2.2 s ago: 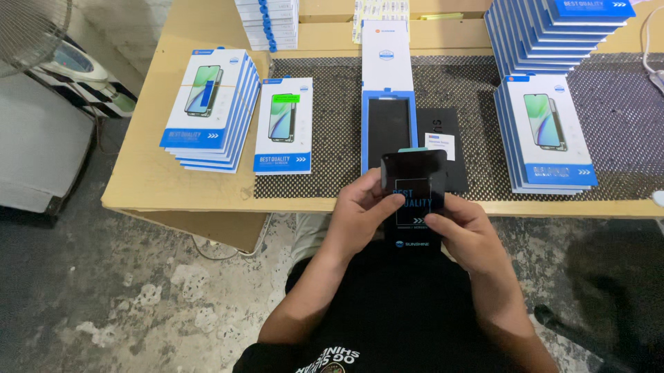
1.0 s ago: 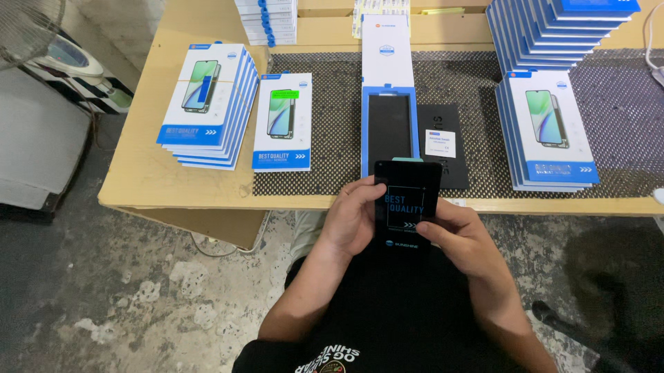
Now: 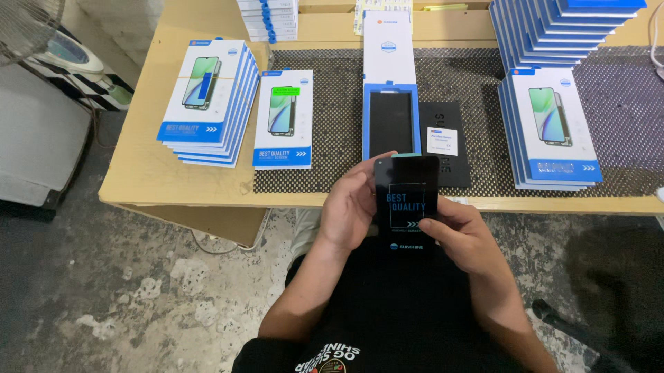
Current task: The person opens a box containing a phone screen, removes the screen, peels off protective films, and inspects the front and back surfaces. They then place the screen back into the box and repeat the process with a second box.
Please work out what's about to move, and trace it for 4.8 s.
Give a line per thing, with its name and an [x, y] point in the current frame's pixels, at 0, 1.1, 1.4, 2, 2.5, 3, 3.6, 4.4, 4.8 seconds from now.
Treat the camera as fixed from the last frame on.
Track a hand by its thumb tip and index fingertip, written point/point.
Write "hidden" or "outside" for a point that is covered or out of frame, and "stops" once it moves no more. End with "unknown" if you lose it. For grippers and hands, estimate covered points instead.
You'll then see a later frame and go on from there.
phone screen with blue film and flex cable: [407, 205] [400, 171] [410, 184] [414, 185] [419, 184] [413, 178] [400, 184] [393, 179] [393, 178]
left hand: [362, 179]/[389, 156] [387, 199]/[382, 160] [394, 215]/[390, 173] [394, 212]/[395, 171] [405, 211]/[415, 175] [403, 202]/[409, 170] [387, 177]/[400, 186] [382, 170]/[395, 187] [378, 175]/[384, 195]
right hand: [425, 223]/[415, 199] [428, 214]/[424, 184] [439, 201]/[426, 187] [438, 196]/[427, 190] [414, 199]/[427, 191] [404, 188]/[414, 196] [398, 190]/[402, 194] stops

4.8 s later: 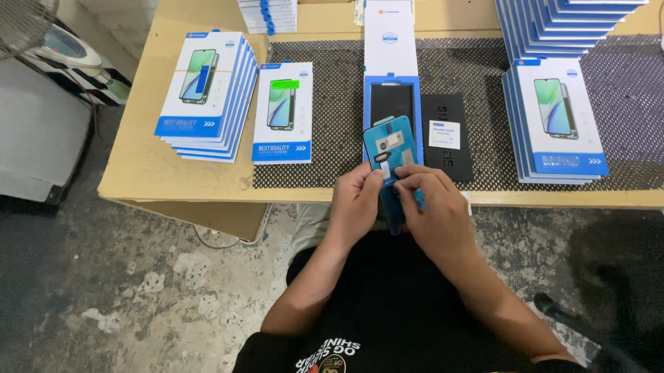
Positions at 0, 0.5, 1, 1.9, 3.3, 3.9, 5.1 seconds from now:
phone screen with blue film and flex cable: [395, 173] [390, 167] [390, 168] [389, 165] [389, 167] [383, 160] [409, 117]
left hand: [381, 170]/[387, 190] [376, 163]/[392, 173] [377, 163]/[391, 175] [376, 164]/[382, 183] [373, 164]/[389, 171] [390, 187]/[371, 134] [404, 145]/[391, 94]
right hand: [397, 183]/[403, 189] [387, 191]/[395, 195] [388, 198]/[396, 202] [383, 202]/[391, 204] [383, 215]/[389, 214] [402, 249]/[408, 230] [409, 195]/[398, 186]

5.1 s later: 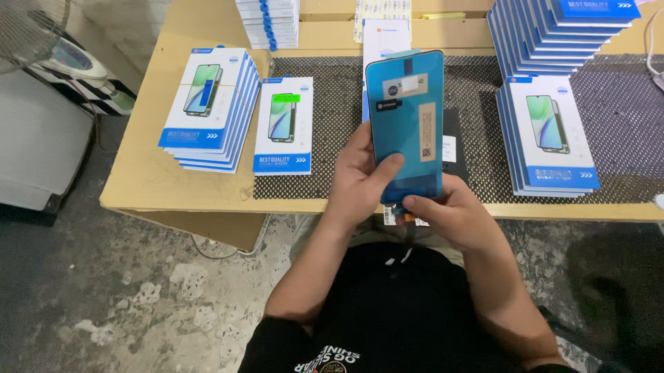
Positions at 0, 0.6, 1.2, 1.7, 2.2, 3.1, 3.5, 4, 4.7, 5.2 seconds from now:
phone screen with blue film and flex cable: [407, 127] [394, 137] [393, 140] [386, 143] [384, 142] [384, 140] [384, 136] [395, 121] [366, 105] [371, 83]
left hand: [402, 154]/[390, 106] [387, 158]/[379, 105] [386, 161]/[382, 114] [383, 160]/[383, 115] [380, 161]/[387, 119] [378, 159]/[386, 117] [377, 153]/[377, 127] [406, 184]/[380, 107] [382, 163]/[346, 90] [386, 145]/[355, 66]
right hand: [407, 203]/[397, 194] [384, 228]/[386, 223] [381, 226]/[382, 215] [385, 226]/[381, 228] [393, 225]/[383, 227] [411, 217]/[391, 223] [392, 215]/[389, 227] [398, 200]/[400, 215] [378, 226]/[388, 233] [380, 232]/[390, 199]

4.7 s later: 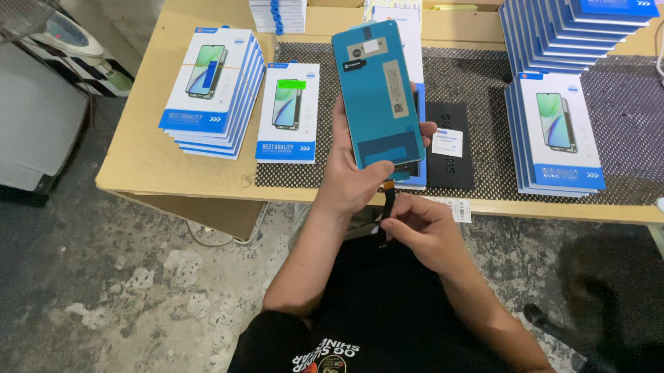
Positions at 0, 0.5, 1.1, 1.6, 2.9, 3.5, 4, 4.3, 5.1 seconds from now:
phone screen with blue film and flex cable: [379, 96] [386, 74] [400, 46] [402, 41] [409, 53] [410, 62] [407, 64] [405, 67] [431, 134]
left hand: [395, 157]/[359, 80] [401, 139]/[370, 55] [414, 110]/[380, 21] [415, 105]/[376, 16] [419, 113]/[384, 24] [417, 124]/[388, 31] [415, 126]/[384, 33] [414, 127]/[385, 41] [425, 222]/[403, 121]
right hand: [384, 221]/[394, 229] [386, 228]/[397, 194] [405, 229]/[402, 228] [405, 235]/[400, 228] [410, 231]/[410, 221] [411, 239]/[410, 232] [412, 242]/[407, 240] [417, 242]/[411, 242] [450, 132]/[452, 133]

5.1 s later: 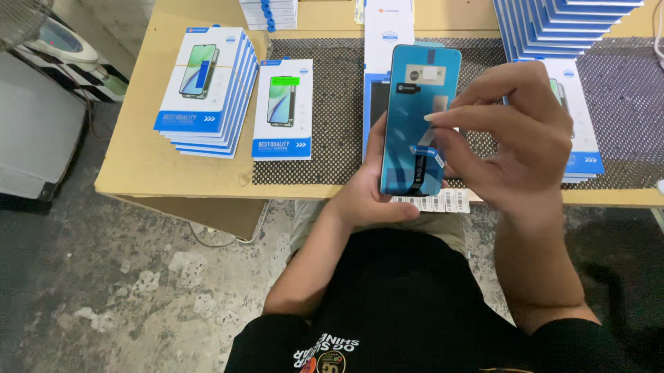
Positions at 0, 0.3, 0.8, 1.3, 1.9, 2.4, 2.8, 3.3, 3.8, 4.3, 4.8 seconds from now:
phone screen with blue film and flex cable: [419, 121] [431, 131] [435, 143] [439, 154] [439, 161] [438, 165] [437, 165] [436, 162] [420, 140] [409, 132] [407, 128]
left hand: [418, 211]/[393, 110] [424, 208]/[410, 122] [423, 224]/[407, 132] [422, 233]/[415, 140] [423, 237]/[417, 148] [423, 236]/[419, 149] [422, 239]/[417, 149] [424, 235]/[417, 150] [416, 219]/[384, 120] [423, 229]/[360, 110] [413, 200]/[397, 146]
right hand: [437, 117]/[438, 119] [439, 117]/[443, 113] [498, 113]/[500, 96] [527, 82]/[513, 65] [499, 99]/[512, 92] [495, 108]/[496, 99] [494, 109]/[494, 101] [489, 108]/[497, 96] [443, 155]/[452, 160] [420, 206]/[432, 206] [427, 211]/[436, 213]

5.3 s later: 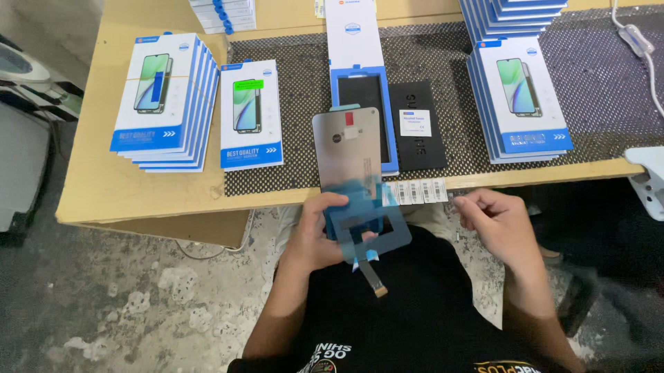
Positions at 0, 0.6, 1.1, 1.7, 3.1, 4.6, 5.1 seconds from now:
phone screen with blue film and flex cable: [351, 174] [355, 189] [343, 190] [390, 201] [394, 201] [398, 202] [399, 204]
small white barcode sticker: [441, 190] [439, 190] [454, 182] [388, 221] [373, 205] [384, 203] [386, 204]
left hand: [370, 235]/[340, 197] [374, 245]/[347, 216] [365, 249]/[334, 220] [383, 272]/[385, 239] [391, 264]/[391, 236] [396, 267]/[387, 235] [392, 275]/[357, 196]
right hand: [457, 200]/[457, 215] [443, 195]/[440, 202] [458, 189]/[455, 200] [392, 221]/[413, 222] [370, 205]/[394, 206] [388, 214]/[422, 168] [497, 230]/[501, 213]

